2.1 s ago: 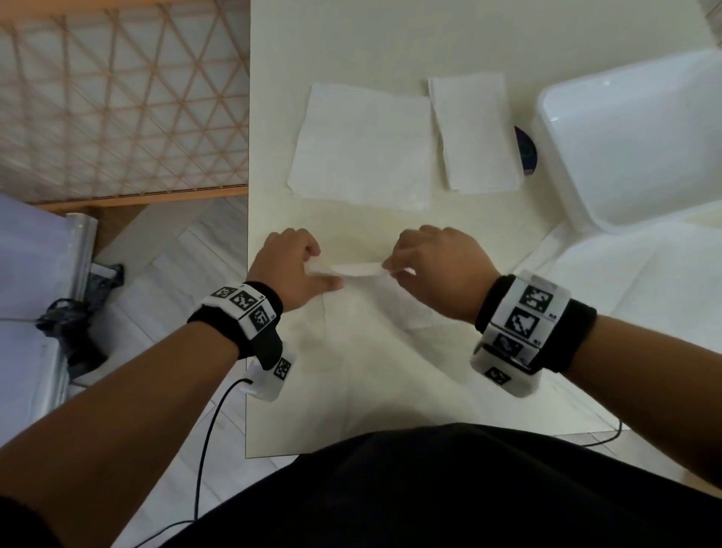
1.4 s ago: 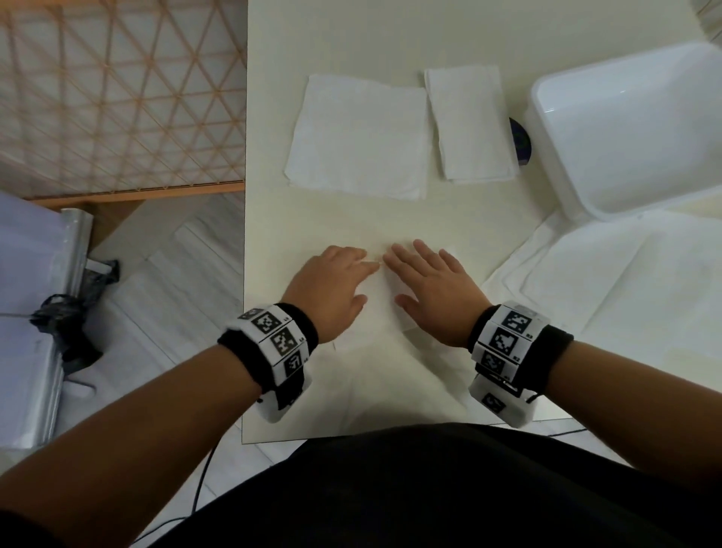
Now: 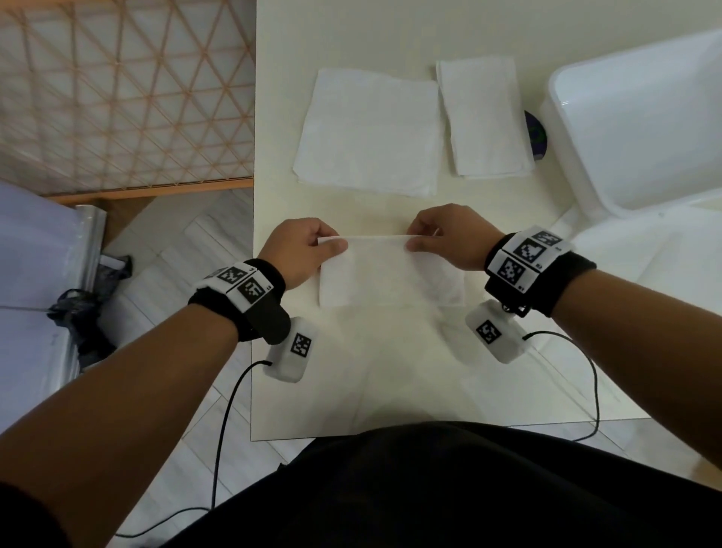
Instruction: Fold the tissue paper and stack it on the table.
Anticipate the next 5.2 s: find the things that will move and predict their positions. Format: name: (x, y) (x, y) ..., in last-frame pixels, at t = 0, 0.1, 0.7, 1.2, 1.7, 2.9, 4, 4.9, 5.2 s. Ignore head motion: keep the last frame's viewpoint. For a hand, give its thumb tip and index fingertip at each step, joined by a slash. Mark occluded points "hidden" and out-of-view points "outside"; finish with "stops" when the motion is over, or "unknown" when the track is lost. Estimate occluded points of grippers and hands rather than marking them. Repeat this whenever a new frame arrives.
white tissue sheet: (389, 271) (389, 270) (385, 271) (382, 272) (382, 275) (478, 124) (488, 113) stops
white tissue sheet: (370, 131) (370, 131) (370, 131) (370, 131) (370, 131) (370, 131) (360, 136) (345, 215) (344, 216)
left hand: (346, 241)/(339, 244) (345, 240)/(335, 246) (364, 260)/(361, 223) (360, 301)/(344, 243) (349, 259)/(347, 228) (376, 181)/(374, 152) (359, 183)/(363, 186) (368, 289)/(377, 274) (365, 290)/(373, 272)
right hand: (407, 243)/(410, 241) (410, 240)/(412, 236) (390, 263)/(380, 226) (398, 302)/(423, 233) (376, 250)/(366, 220) (498, 95)/(499, 100) (376, 101)/(390, 61) (378, 196)/(382, 184) (375, 193)/(378, 184)

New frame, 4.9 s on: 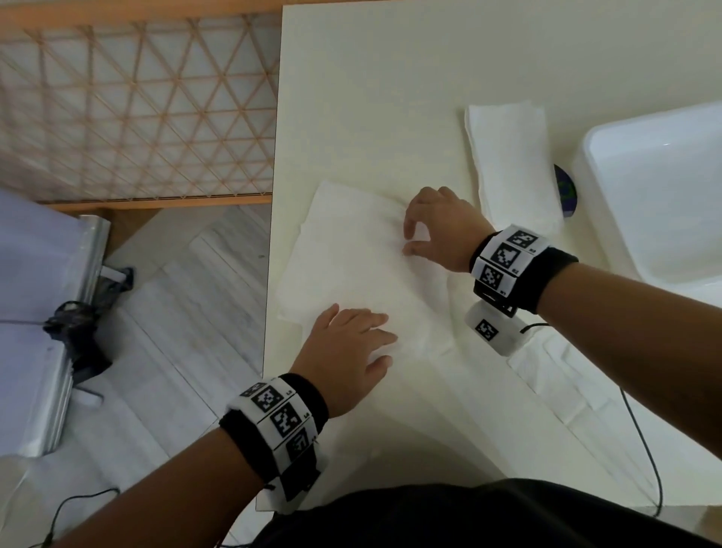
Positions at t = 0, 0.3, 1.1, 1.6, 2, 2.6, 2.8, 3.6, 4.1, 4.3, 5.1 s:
white tissue sheet: (367, 269) (366, 272) (360, 318) (367, 314) (367, 314) (380, 323) (414, 291) (519, 152) (517, 167) stops
white tissue sheet: hidden hidden (379, 246) (379, 246) (379, 246) (379, 246) (379, 246) (379, 246) (379, 246) (379, 246) (416, 313)
left hand: (390, 354)/(398, 334) (387, 354)/(394, 331) (362, 342)/(369, 348) (377, 348)/(368, 290) (355, 364)/(336, 289) (361, 232)/(382, 203) (372, 238)/(382, 207) (393, 270)/(397, 240) (395, 270)/(398, 241) (392, 268)/(394, 254) (398, 270)/(417, 231)
right hand: (402, 250)/(407, 237) (401, 252)/(405, 243) (425, 340)/(420, 336) (390, 345)/(391, 286) (409, 357)/(424, 278) (421, 297)/(422, 287) (457, 266)/(465, 267) (553, 174)/(544, 184) (523, 182)/(560, 187) (483, 206)/(518, 180) (418, 287)/(422, 263)

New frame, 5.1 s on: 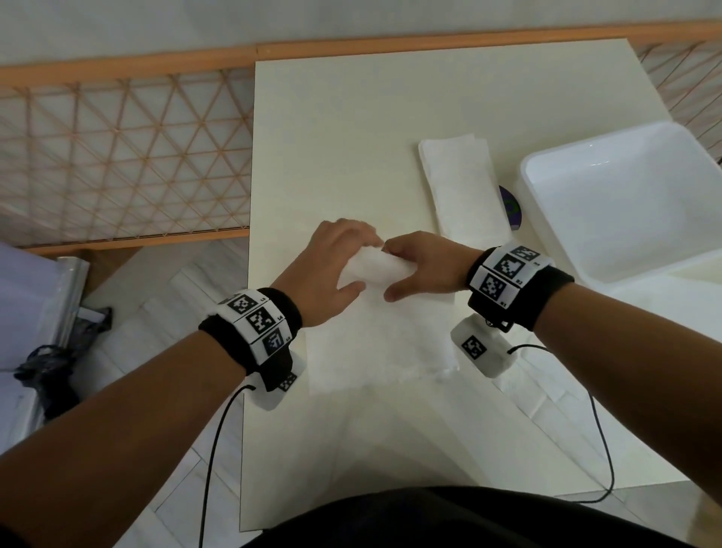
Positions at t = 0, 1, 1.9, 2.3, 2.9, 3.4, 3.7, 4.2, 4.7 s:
white tissue sheet: (378, 316) (381, 341) (370, 318) (375, 307) (458, 183) (463, 186) stops
white tissue sheet: hidden (373, 268) (373, 268) (373, 268) (381, 316) (382, 316) (381, 356) (376, 355) (377, 349)
left hand: (365, 283)/(378, 246) (363, 297)/(365, 287) (344, 286)/(336, 258) (335, 268)/(335, 257) (348, 256)/(348, 256) (365, 261)/(368, 258) (363, 334)/(366, 332) (369, 349)/(369, 333) (351, 361)/(338, 304)
right hand: (383, 296)/(385, 275) (423, 292)/(399, 258) (382, 281)/(379, 256) (389, 274)/(393, 275) (482, 177)/(490, 172) (412, 214)/(422, 186) (394, 322)/(390, 314) (385, 336)/(378, 302) (397, 358)/(407, 298)

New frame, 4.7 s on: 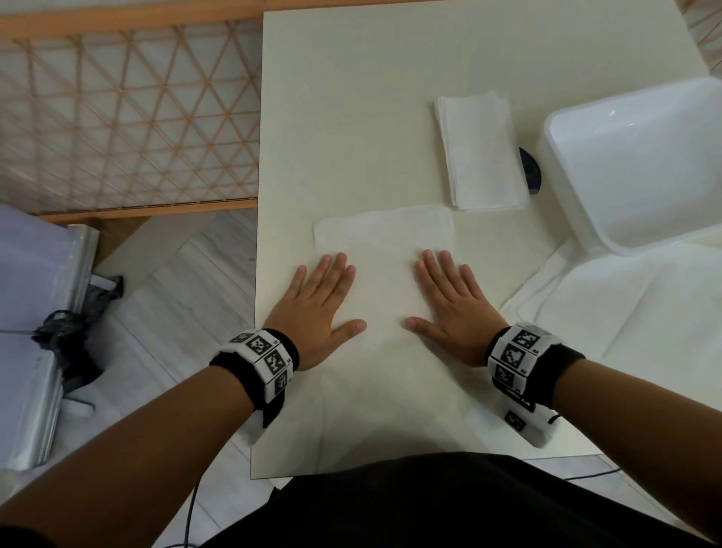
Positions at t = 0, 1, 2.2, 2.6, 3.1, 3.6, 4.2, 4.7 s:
white tissue sheet: (387, 311) (430, 229) (480, 144) stops
white tissue sheet: (384, 235) (384, 300) (396, 278) (397, 278) (389, 284) (394, 268) (393, 271) (393, 302)
left hand: (361, 321)/(349, 265) (360, 229)/(358, 222) (370, 218)/(371, 214) (371, 217)/(377, 205) (363, 237)/(359, 212) (342, 251)/(337, 233) (300, 250)/(314, 222) (385, 294)/(387, 251)
right hand: (407, 319)/(419, 260) (443, 189)/(441, 190) (496, 150)/(502, 124) (494, 157)/(497, 125) (395, 230)/(387, 199) (413, 210)/(419, 205) (421, 242)/(418, 240) (406, 286)/(400, 266)

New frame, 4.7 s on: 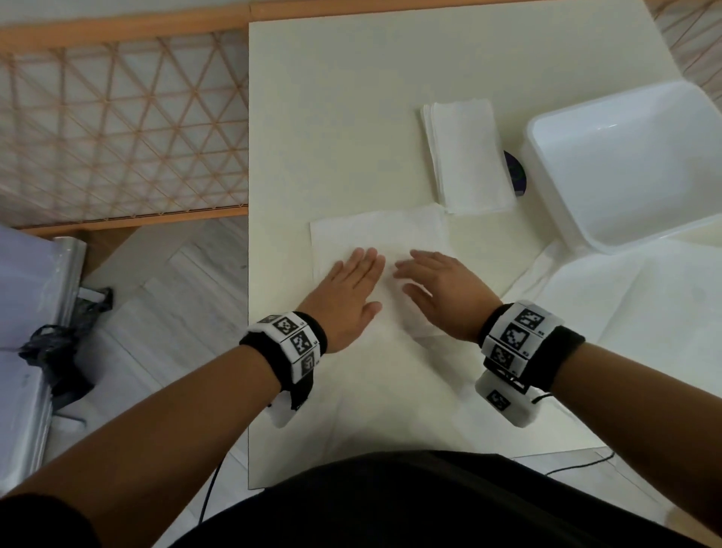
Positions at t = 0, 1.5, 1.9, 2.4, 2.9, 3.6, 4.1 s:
white tissue sheet: (386, 307) (409, 236) (474, 133) (471, 142) stops
white tissue sheet: (378, 232) (378, 232) (397, 283) (398, 282) (387, 291) (395, 284) (389, 316)
left hand: (378, 299)/(378, 257) (343, 234)/(347, 227) (372, 231)/(366, 228) (370, 222)/(371, 219) (368, 248)/(366, 236) (320, 264)/(321, 255) (370, 286)/(380, 255)
right hand: (399, 291)/(392, 272) (423, 237)/(429, 234) (483, 124)/(485, 122) (478, 151)/(502, 131) (383, 252)/(376, 235) (410, 233)/(411, 231) (417, 340)/(413, 327)

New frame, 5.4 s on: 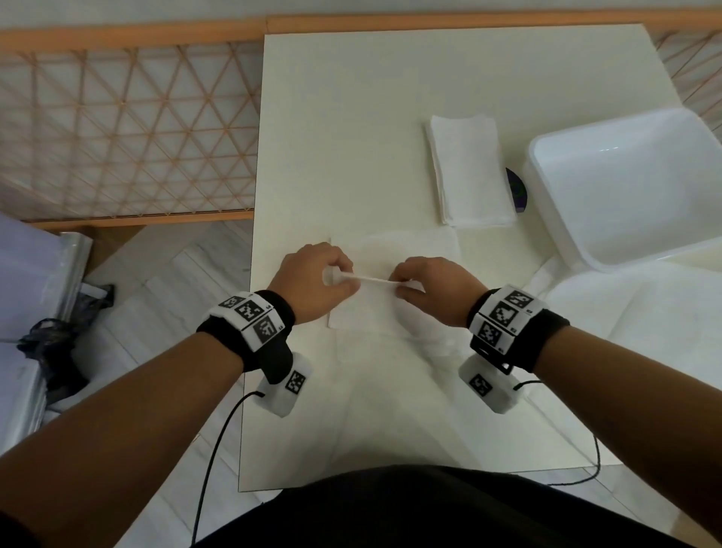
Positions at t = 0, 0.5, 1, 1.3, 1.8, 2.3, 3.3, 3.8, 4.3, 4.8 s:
white tissue sheet: (384, 303) (451, 216) (468, 167) (469, 168) (469, 168) (469, 168) (469, 168) (469, 168) hidden hidden
white tissue sheet: (395, 249) (395, 249) (405, 290) (405, 289) (410, 325) (404, 327) (418, 321) (442, 269) (465, 179) (497, 162)
left hand: (358, 277)/(350, 273) (369, 259)/(369, 219) (374, 248)/(370, 248) (378, 242)/(376, 244) (414, 341)/(400, 323) (395, 329)/(390, 284) (415, 298)/(414, 254) (424, 244)/(418, 251) (452, 172)/(447, 185) (480, 146)/(475, 159)
right hand: (398, 286)/(391, 282) (469, 193)/(471, 196) (486, 146)/(494, 141) (470, 154)/(504, 126) (425, 296)/(410, 273) (406, 318)/(397, 275) (436, 300)/(438, 288) (511, 276)/(518, 255) (515, 332)/(508, 297) (530, 325)/(514, 292)

